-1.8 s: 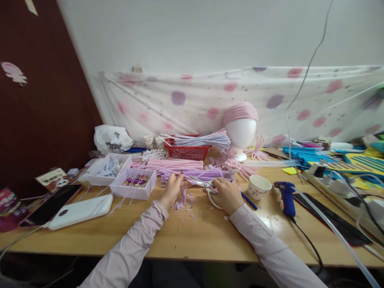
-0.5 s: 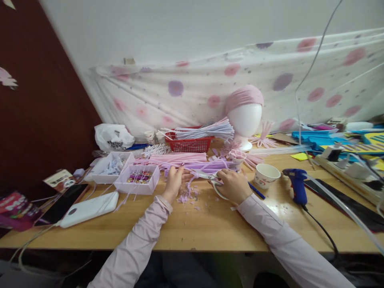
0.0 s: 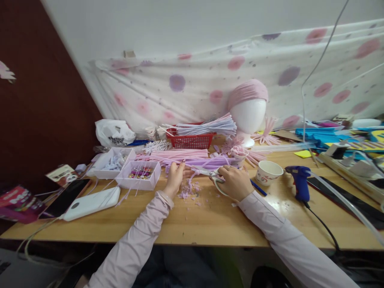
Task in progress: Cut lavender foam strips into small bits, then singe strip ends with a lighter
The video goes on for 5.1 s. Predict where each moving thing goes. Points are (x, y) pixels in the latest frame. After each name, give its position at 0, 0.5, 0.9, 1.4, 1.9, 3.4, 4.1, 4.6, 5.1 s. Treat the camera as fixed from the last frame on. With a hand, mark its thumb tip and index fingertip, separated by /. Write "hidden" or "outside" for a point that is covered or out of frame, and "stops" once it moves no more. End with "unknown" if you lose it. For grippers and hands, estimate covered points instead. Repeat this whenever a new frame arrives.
white-handled scissors: (214, 174) (212, 174) (213, 174) (213, 175) (213, 174) (214, 175) (206, 174) (207, 184) (208, 185)
lavender fuzzy strip: (181, 164) (180, 163) (181, 163) (180, 164) (178, 164) (177, 163) (163, 156) (161, 158) (157, 154)
right hand: (216, 177)/(221, 177) (217, 177)/(221, 177) (217, 177)/(221, 177) (217, 177)/(222, 178) (216, 177)/(223, 179) (212, 178)/(224, 183) (209, 179)/(211, 178) (210, 187)/(213, 186) (211, 187)/(215, 187)

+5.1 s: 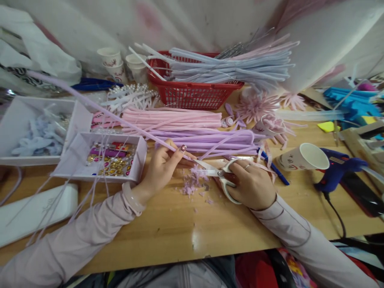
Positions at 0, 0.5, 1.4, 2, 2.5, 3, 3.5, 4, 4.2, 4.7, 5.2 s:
left hand: (185, 149)/(178, 155) (186, 151)/(180, 158) (187, 153)/(181, 160) (186, 153)/(181, 161) (185, 153)/(182, 160) (188, 153)/(183, 163) (190, 156)/(185, 165) stops
right hand: (225, 177)/(230, 177) (227, 175)/(232, 176) (226, 175)/(232, 177) (227, 178)/(232, 182) (225, 178)/(234, 184) (221, 181)/(229, 179) (221, 181)/(229, 178) (218, 185)/(225, 176) (218, 185)/(225, 176) (218, 185)/(229, 181) (218, 183)/(233, 184)

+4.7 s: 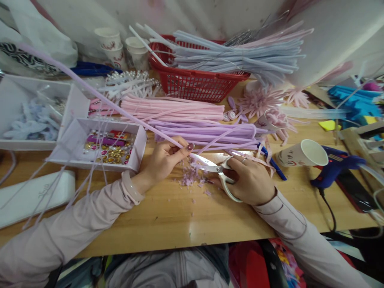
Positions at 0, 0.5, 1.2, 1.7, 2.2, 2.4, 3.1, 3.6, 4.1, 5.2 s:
white-handled scissors: (220, 170) (219, 170) (221, 169) (223, 167) (223, 165) (239, 163) (248, 157) (243, 156) (237, 159) (224, 163)
lavender fuzzy strip: (132, 118) (129, 118) (135, 120) (136, 119) (138, 119) (143, 123) (164, 136) (170, 133) (179, 139) (167, 133)
left hand: (194, 147)/(188, 156) (193, 145)/(187, 155) (188, 146)/(183, 152) (188, 145)/(183, 152) (189, 143)/(182, 155) (197, 151)/(190, 164) (197, 151)/(192, 152) (190, 143)/(184, 148) (197, 151)/(190, 151) (189, 142)/(181, 149)
right hand: (218, 177)/(229, 174) (218, 176)/(233, 178) (221, 174)/(234, 178) (225, 171)/(237, 177) (226, 171)/(233, 171) (225, 173)/(228, 171) (231, 172)/(231, 169) (232, 169)/(232, 176) (223, 181)/(226, 173) (225, 173)/(232, 171)

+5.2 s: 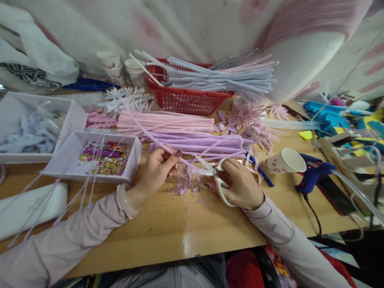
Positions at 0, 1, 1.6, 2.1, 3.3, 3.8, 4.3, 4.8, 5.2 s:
left hand: (181, 152)/(175, 159) (181, 152)/(176, 158) (180, 151)/(175, 159) (180, 151)/(176, 160) (182, 154)/(178, 162) (184, 159)/(183, 159) (186, 161)/(184, 162) (186, 159)/(184, 159) (185, 158)/(182, 157)
right hand: (216, 182)/(222, 179) (212, 188)/(224, 188) (212, 186)/(227, 190) (213, 186)/(227, 189) (215, 183)/(229, 189) (215, 181)/(225, 181) (213, 185)/(221, 181) (215, 184)/(227, 186) (214, 183)/(229, 187)

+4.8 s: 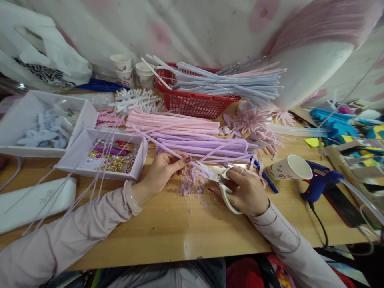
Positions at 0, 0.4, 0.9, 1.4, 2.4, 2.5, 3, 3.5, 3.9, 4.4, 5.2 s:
white-handled scissors: (218, 178) (218, 178) (217, 178) (218, 179) (217, 177) (218, 178) (218, 179) (218, 178) (218, 179) (219, 178) (233, 168)
lavender fuzzy strip: (166, 149) (166, 148) (163, 151) (159, 153) (163, 150) (165, 149) (167, 150) (166, 149) (166, 149) (166, 150) (164, 147)
left hand: (191, 161)/(189, 161) (190, 160)/(188, 158) (193, 164)/(188, 162) (192, 164)/(188, 162) (192, 163)/(187, 159) (191, 162)/(186, 158) (193, 164)/(188, 160) (191, 162)/(187, 158) (192, 162)/(187, 158) (191, 162)/(185, 159) (189, 157)/(181, 158)
right hand: (218, 187)/(231, 189) (218, 185)/(232, 190) (217, 186)/(228, 185) (219, 186)/(232, 190) (220, 187)/(227, 185) (219, 187)/(227, 185) (218, 187)/(229, 187) (218, 188)/(230, 187) (218, 189)/(232, 190) (221, 186)/(232, 188) (232, 173)/(239, 175)

